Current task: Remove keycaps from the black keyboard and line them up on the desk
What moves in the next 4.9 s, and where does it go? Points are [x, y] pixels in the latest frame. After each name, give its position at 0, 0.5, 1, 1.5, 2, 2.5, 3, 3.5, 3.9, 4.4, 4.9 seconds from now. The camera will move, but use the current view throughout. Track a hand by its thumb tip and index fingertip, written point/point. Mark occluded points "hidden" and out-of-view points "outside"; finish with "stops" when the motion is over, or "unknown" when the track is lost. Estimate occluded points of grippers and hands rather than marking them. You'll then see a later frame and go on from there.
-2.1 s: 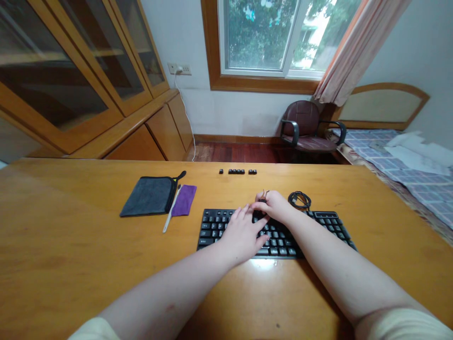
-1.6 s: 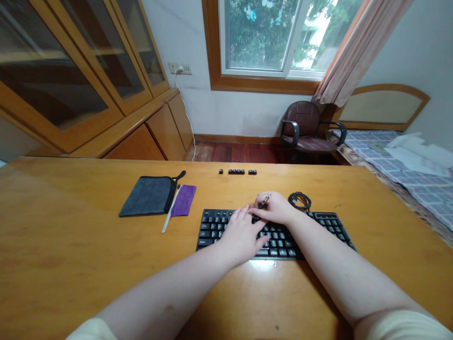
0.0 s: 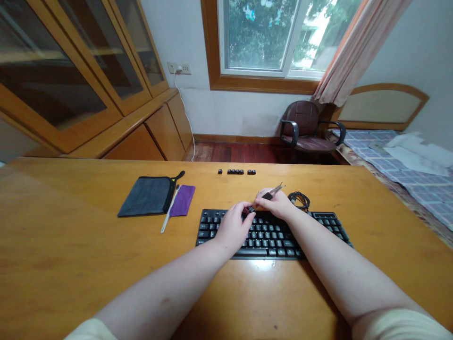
wire keycap puller: [268, 196] [266, 203] [263, 198] [265, 201] [268, 202] [268, 204] [267, 208] [270, 196] [266, 202] [280, 189] [268, 166]
black keycap: [250, 210] [247, 215] [245, 207] [242, 206] [241, 209] [244, 209] [248, 209] [245, 203] [247, 204] [261, 184] [261, 165]
left hand: [252, 214]/[252, 207] [255, 217]/[256, 213] [250, 210]/[253, 204] [248, 208]/[249, 200] [249, 208]/[253, 204] [249, 208]/[253, 206] [247, 206]/[251, 206] [245, 205]/[241, 197] [246, 208]/[241, 193] [247, 207]/[244, 197] [247, 209]/[248, 202]
right hand: [255, 201]/[255, 206] [253, 210]/[255, 212] [253, 204]/[249, 203] [255, 206]/[250, 206] [257, 209]/[254, 209] [257, 212]/[254, 211] [256, 217]/[252, 214] [261, 196]/[256, 203] [251, 209]/[248, 200] [261, 188]/[262, 183] [263, 164]/[264, 161]

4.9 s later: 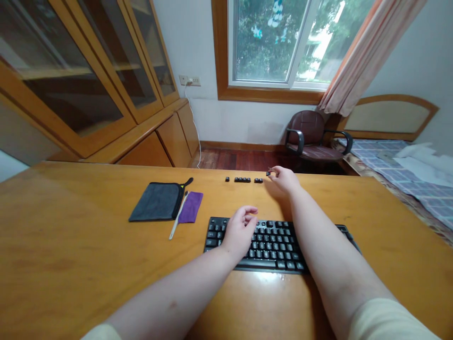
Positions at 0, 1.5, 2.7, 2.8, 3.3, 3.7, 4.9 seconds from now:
wire keycap puller: [275, 174] [272, 177] [272, 177] [272, 177] [305, 171] [285, 203] [270, 207]
left hand: [255, 218]/[256, 211] [257, 220]/[258, 212] [257, 220]/[259, 213] [257, 221]/[259, 213] [273, 242]/[278, 232] [277, 251]/[275, 226] [276, 252]/[275, 225]
right hand: [270, 173]/[270, 169] [266, 182]/[266, 179] [266, 182]/[267, 179] [265, 179]/[267, 177] [320, 161]/[290, 172] [278, 205]/[272, 205] [265, 210]/[267, 215]

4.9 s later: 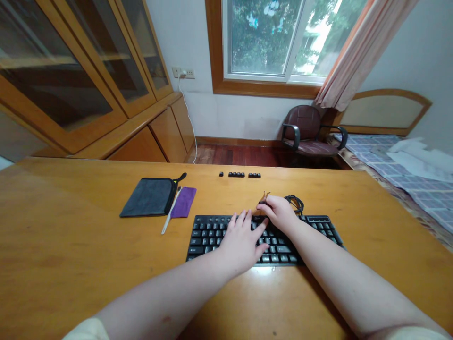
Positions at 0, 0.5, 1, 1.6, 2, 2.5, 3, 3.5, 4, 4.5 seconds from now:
wire keycap puller: [263, 202] [261, 209] [263, 210] [280, 196] [273, 201] [270, 206] [270, 208] [272, 211] [282, 200] [267, 216]
black keycap: hidden hidden hidden [264, 206] [256, 211] [249, 211] [247, 210] [245, 207] [249, 209] [251, 211]
left hand: [268, 246]/[268, 219] [268, 246]/[267, 220] [267, 245]/[263, 225] [267, 243]/[265, 221] [255, 222]/[252, 207] [250, 215]/[252, 209] [251, 215]/[250, 208] [248, 211]/[249, 204] [249, 212]/[248, 206] [250, 214]/[247, 200]
right hand: [258, 205]/[260, 210] [254, 213]/[257, 216] [255, 218]/[257, 218] [268, 198]/[271, 203] [262, 206]/[264, 209] [258, 211]/[255, 212] [265, 209]/[252, 210] [266, 211]/[257, 216] [280, 201]/[270, 187] [257, 216]/[251, 209]

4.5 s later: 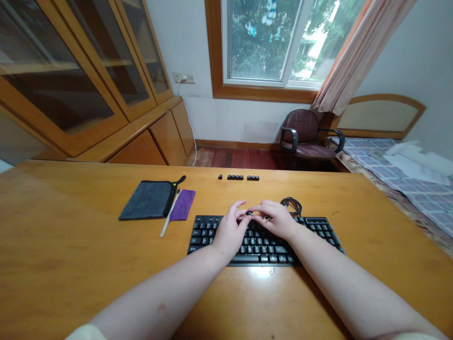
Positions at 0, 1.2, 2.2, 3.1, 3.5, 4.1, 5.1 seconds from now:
wire keycap puller: [265, 218] [267, 175] [267, 175] [306, 161] [279, 203] [270, 200] [262, 210]
black keycap: [249, 213] [262, 176] stops
left hand: [248, 216]/[246, 203] [253, 221]/[251, 208] [253, 221]/[251, 208] [258, 230]/[263, 225] [268, 250]/[269, 225] [257, 243]/[263, 225] [267, 249]/[268, 224]
right hand: [255, 218]/[250, 211] [263, 178]/[264, 176] [264, 181]/[263, 178] [291, 157]/[281, 160] [267, 201]/[267, 208] [263, 204]/[263, 206] [255, 215]/[256, 218]

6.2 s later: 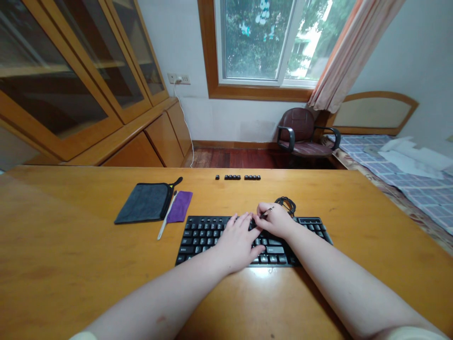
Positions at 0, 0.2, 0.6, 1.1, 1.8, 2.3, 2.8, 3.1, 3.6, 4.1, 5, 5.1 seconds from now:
wire keycap puller: [265, 213] [265, 213] [275, 207] [268, 213] [266, 215] [268, 216] [270, 216] [275, 212] [264, 219] [287, 170] [270, 174] [270, 174]
black keycap: hidden hidden [260, 212] [249, 222] [247, 220] [246, 218] [246, 214] [249, 215] [250, 217] [272, 161] [266, 177] [265, 177]
left hand: [264, 248]/[262, 227] [264, 248]/[262, 227] [262, 243]/[262, 222] [251, 225]/[255, 220] [250, 223]/[254, 218] [251, 222]/[253, 215] [246, 213]/[246, 211] [247, 216]/[245, 209] [247, 217]/[246, 208] [248, 218]/[248, 209] stops
right hand: [255, 217]/[259, 219] [256, 216]/[260, 219] [263, 205]/[270, 211] [254, 220]/[257, 220] [253, 219]/[256, 224] [260, 215]/[252, 220] [262, 217]/[261, 225] [263, 211]/[258, 212] [253, 221]/[250, 214] [273, 166]/[274, 163] [267, 178]/[268, 177] [267, 179]/[268, 177]

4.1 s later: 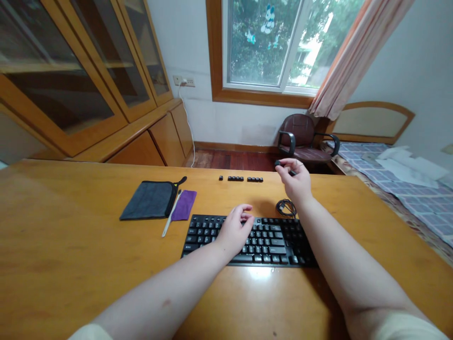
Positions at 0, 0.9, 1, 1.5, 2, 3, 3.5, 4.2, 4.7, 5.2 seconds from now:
wire keycap puller: [291, 173] [272, 177] [272, 177] [271, 177] [271, 176] [272, 177] [274, 174] [279, 171] [276, 192] [265, 201]
black keycap: [277, 163] [268, 180] stops
left hand: [251, 218]/[252, 210] [251, 219]/[253, 211] [251, 219]/[253, 211] [252, 219]/[253, 211] [251, 220]/[253, 211] [251, 220]/[253, 211] [259, 235]/[264, 220] [263, 247]/[268, 226] [267, 249]/[270, 226] [267, 249]/[270, 226]
right hand: [278, 168]/[278, 165] [269, 180]/[270, 179] [269, 181]/[269, 179] [269, 182]/[268, 179] [269, 181]/[269, 177] [269, 181]/[269, 178] [269, 177]/[270, 175] [276, 170]/[275, 174] [270, 188]/[267, 196] [256, 205]/[260, 214]

